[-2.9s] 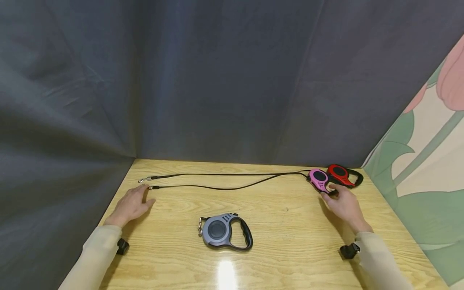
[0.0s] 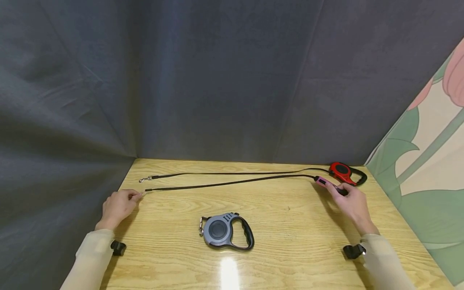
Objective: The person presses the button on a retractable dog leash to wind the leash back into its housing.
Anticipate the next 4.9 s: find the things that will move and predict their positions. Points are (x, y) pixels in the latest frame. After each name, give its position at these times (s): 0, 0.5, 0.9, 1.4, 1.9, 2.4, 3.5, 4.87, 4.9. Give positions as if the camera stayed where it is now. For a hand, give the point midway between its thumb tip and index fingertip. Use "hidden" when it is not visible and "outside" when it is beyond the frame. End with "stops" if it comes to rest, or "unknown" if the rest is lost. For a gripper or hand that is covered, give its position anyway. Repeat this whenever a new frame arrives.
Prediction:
pink retractable dog leash: (327, 184) (327, 185) (329, 189) (330, 191) (332, 189) (335, 189) (322, 195) (309, 200) (309, 200)
left hand: (147, 196) (138, 191) (134, 191) (133, 192) (132, 192) (131, 192) (139, 191) (146, 193) (146, 193)
right hand: (336, 189) (339, 188) (342, 191) (344, 194) (347, 193) (352, 192) (340, 192) (324, 194) (323, 195)

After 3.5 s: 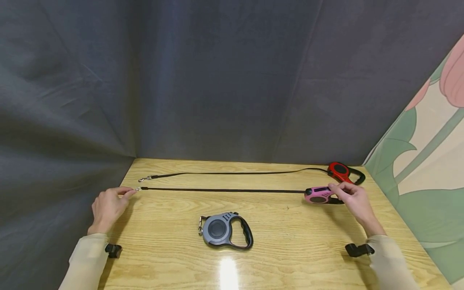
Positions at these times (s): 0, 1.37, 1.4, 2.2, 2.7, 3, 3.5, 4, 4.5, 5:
pink retractable dog leash: (320, 195) (307, 199) (307, 199) (299, 200) (297, 201) (294, 201) (291, 201) (289, 200) (285, 200) (284, 199)
left hand: (138, 190) (145, 192) (145, 193) (153, 194) (156, 195) (158, 195) (159, 195) (163, 195) stops
right hand: (338, 191) (322, 194) (322, 194) (314, 195) (311, 195) (309, 196) (306, 197) (302, 196) (299, 196) (297, 195)

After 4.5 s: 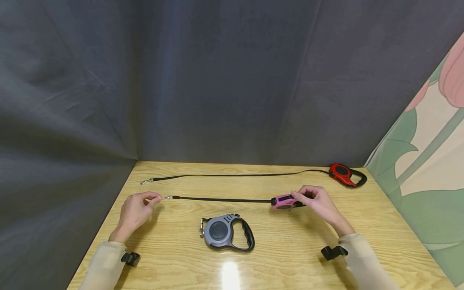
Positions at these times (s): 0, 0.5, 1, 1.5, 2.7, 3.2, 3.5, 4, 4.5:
pink retractable dog leash: (286, 201) (284, 201) (280, 201) (275, 200) (266, 202) (262, 202) (260, 202) (256, 203) (250, 204)
left hand: (166, 198) (168, 197) (172, 197) (176, 199) (187, 201) (191, 202) (194, 203) (199, 204) (208, 206)
right hand: (300, 197) (298, 197) (294, 197) (289, 197) (279, 198) (275, 198) (273, 199) (270, 199) (263, 200)

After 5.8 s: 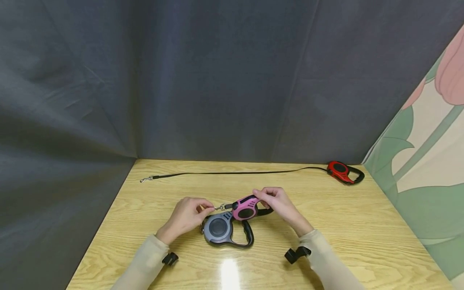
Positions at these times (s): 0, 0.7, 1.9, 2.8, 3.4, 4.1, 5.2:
pink retractable dog leash: (249, 209) (255, 208) (265, 205) (265, 209) stops
left hand: (220, 210) (251, 202) (262, 208) (260, 213) (243, 197) (197, 188) (153, 182)
right hand: (264, 198) (271, 193) (280, 204) (280, 209) (303, 195) (341, 187) (351, 185)

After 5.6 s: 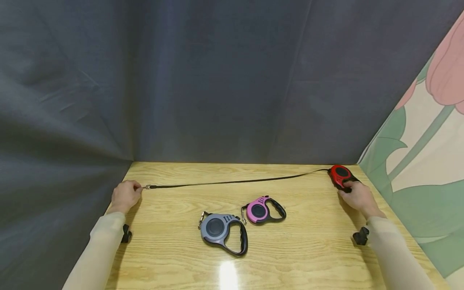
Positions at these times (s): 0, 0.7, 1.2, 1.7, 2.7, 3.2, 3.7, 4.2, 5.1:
red retractable dog leash: (342, 177) (339, 178) (341, 175) (344, 183) (349, 185) (353, 190) (350, 193) (349, 194) (338, 194)
left hand: (146, 189) (145, 192) (145, 192) (139, 188) (132, 185) (128, 187) (130, 188) (130, 189) (134, 191)
right hand: (347, 188) (343, 186) (351, 180) (357, 183) (363, 184) (370, 188) (367, 190) (369, 192) (358, 190)

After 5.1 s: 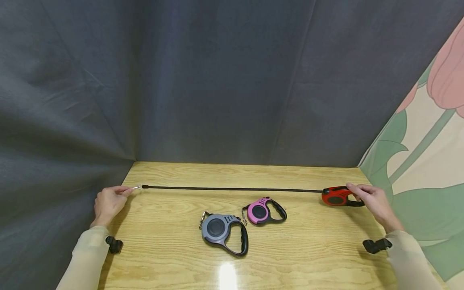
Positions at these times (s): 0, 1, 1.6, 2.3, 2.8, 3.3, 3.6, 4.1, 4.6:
red retractable dog leash: (339, 196) (328, 195) (325, 197) (320, 196) (316, 195) (312, 194) (309, 193) (306, 194) (300, 194)
left hand: (136, 191) (143, 189) (144, 189) (148, 188) (152, 189) (156, 189) (157, 190) (161, 190) (163, 191)
right hand: (359, 192) (345, 190) (340, 191) (333, 190) (329, 189) (325, 188) (323, 187) (318, 187) (313, 188)

